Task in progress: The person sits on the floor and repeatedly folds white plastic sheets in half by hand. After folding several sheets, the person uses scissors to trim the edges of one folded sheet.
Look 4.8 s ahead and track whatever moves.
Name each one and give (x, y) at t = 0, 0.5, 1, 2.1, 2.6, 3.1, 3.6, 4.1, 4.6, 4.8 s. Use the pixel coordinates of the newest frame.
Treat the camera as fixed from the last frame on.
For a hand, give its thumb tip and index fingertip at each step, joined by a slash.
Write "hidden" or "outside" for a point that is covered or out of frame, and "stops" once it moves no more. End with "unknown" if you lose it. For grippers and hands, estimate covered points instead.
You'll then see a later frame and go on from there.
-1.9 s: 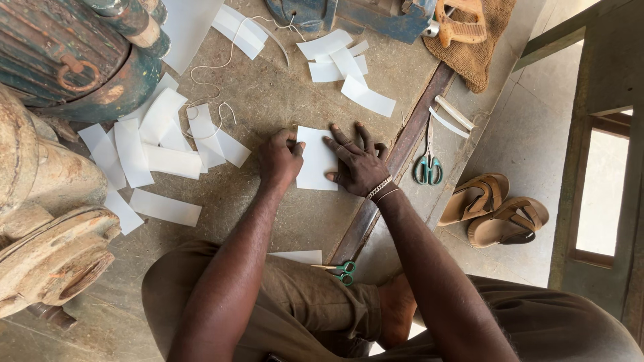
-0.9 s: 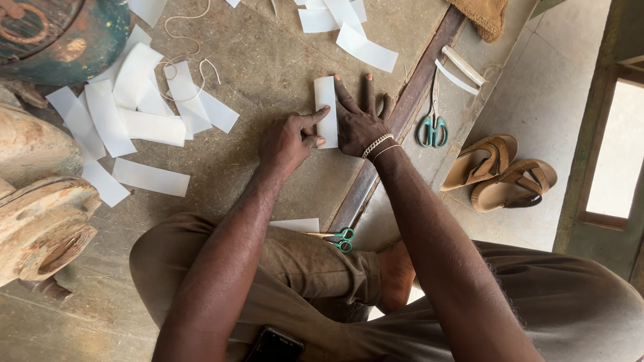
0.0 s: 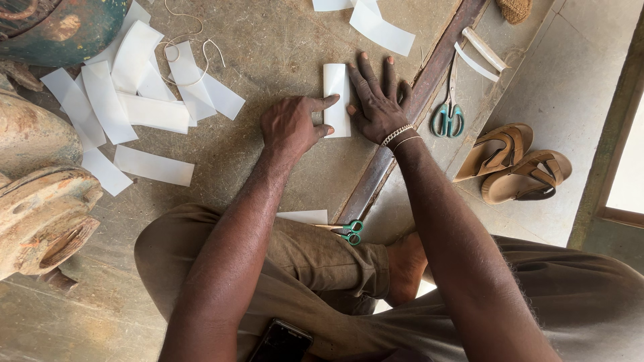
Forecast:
left hand: (331, 134)/(331, 99) (330, 134)/(332, 101) (330, 133)/(333, 99) (326, 143)/(276, 78) (319, 131)/(268, 66) (317, 125)/(266, 56) (321, 118)/(267, 47) (323, 97)/(264, 27) (318, 76)/(262, 2) (315, 71)/outside
right hand: (348, 112)/(349, 66) (344, 117)/(348, 68) (342, 115)/(348, 68) (339, 139)/(344, 67) stops

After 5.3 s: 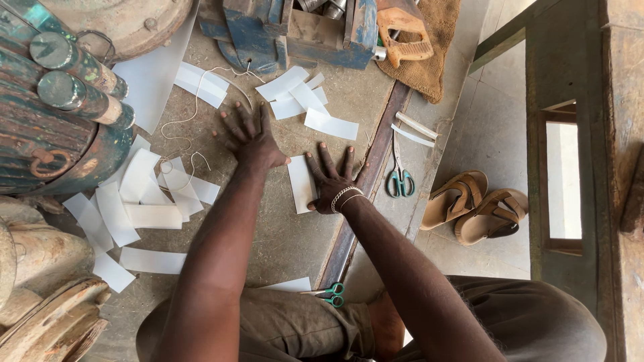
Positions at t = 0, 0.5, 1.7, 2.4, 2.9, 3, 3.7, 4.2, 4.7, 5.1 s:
folded white plastic sheet: (301, 183) (303, 186) (290, 191) (248, 194) (244, 171) (248, 173) (252, 182) (263, 189) (267, 193) (281, 195)
scissors with bright green handles: (326, 293) (326, 293) (326, 293) (357, 269) (352, 252) (353, 250) (351, 247) (354, 245) (351, 239) (352, 233)
left hand: (290, 163)/(258, 102) (284, 188)/(277, 125) (288, 205)/(276, 178) (262, 209)/(237, 170) (262, 199)/(229, 149) (266, 198)/(233, 149) (273, 209)/(239, 157) (282, 216)/(250, 163) (291, 224)/(260, 170) (298, 228)/(273, 173)
right hand: (309, 214)/(304, 154) (309, 215)/(306, 156) (329, 258)/(323, 250) (376, 288)/(371, 280) (341, 310)/(333, 268) (343, 304)/(333, 276) (341, 300)/(333, 275) (338, 296)/(332, 269) (334, 289)/(336, 270) (335, 280)/(337, 263)

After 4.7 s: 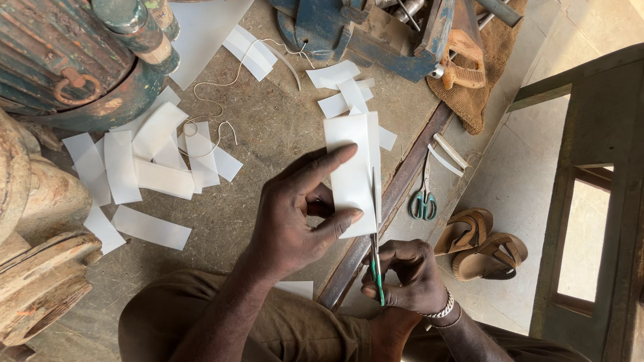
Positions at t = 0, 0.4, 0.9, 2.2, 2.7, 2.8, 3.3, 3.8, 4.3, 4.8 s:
folded white plastic sheet: (352, 175) (362, 180) (379, 199) (398, 224) (404, 237) (406, 240) (328, 192) (312, 203) stops
scissors with bright green handles: (375, 244) (377, 238) (391, 227) (402, 235) (401, 232) (404, 230) (388, 217) (382, 216) (344, 190) (396, 163)
thin white string: (202, 99) (202, 99) (202, 99) (202, 99) (202, 99) (202, 99) (202, 99) (202, 99) (202, 99) (222, 66)
narrow white plastic offcut: hidden hidden hidden hidden hidden hidden (352, 228) (453, 194) (473, 187) (473, 187)
left hand: (364, 215)/(354, 147) (366, 221)/(360, 154) (381, 236)/(382, 172) (390, 261)/(403, 199) (394, 270)/(409, 209) (395, 271)/(411, 213) (329, 207)/(333, 156) (313, 213)/(307, 148) (298, 178)/(277, 137) (228, 73)/(215, 62)
right hand: (366, 294)/(371, 273) (366, 284)/(370, 266) (372, 279)/(375, 253) (388, 287)/(393, 265) (387, 283)/(391, 257) (387, 279)/(392, 254) (379, 240)/(385, 235) (375, 233)/(378, 230) (356, 219)/(360, 203) (377, 181)/(390, 168)

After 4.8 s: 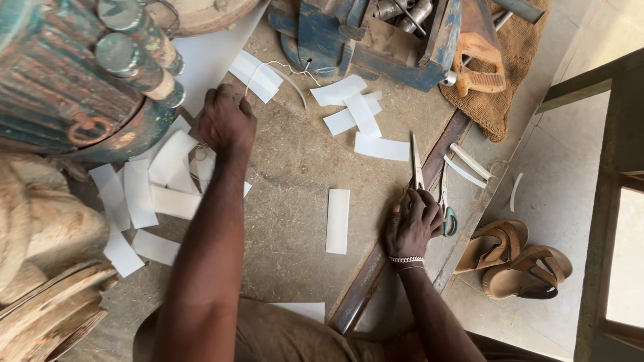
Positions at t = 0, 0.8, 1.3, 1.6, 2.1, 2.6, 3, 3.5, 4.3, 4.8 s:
folded white plastic sheet: (338, 221) (338, 221) (338, 221) (338, 221) (333, 217) (336, 214) (333, 210) (333, 206) (334, 204) (334, 211)
scissors with bright green handles: (417, 179) (412, 192) stops
thin white string: (238, 101) (317, 283) (343, 278) (320, 271) (327, 259) (326, 260) (322, 238) (322, 231) (217, 125) (204, 138)
left hand: (244, 105)/(231, 96) (354, 286)/(316, 241) (361, 301)/(339, 255) (354, 298)/(324, 257) (358, 296)/(330, 271) (357, 294)/(337, 288) (316, 235)/(304, 234) (316, 227)/(305, 224) (222, 137)/(207, 125) (269, 237)/(251, 208)
right hand: (395, 202)/(408, 187) (348, 244)/(360, 229) (369, 223)/(368, 216) (336, 211)/(331, 196) (327, 214)/(327, 185) (319, 214)/(317, 176) (323, 238)/(320, 183) (328, 240)/(322, 179) (330, 237)/(321, 177) (325, 233)/(349, 178)

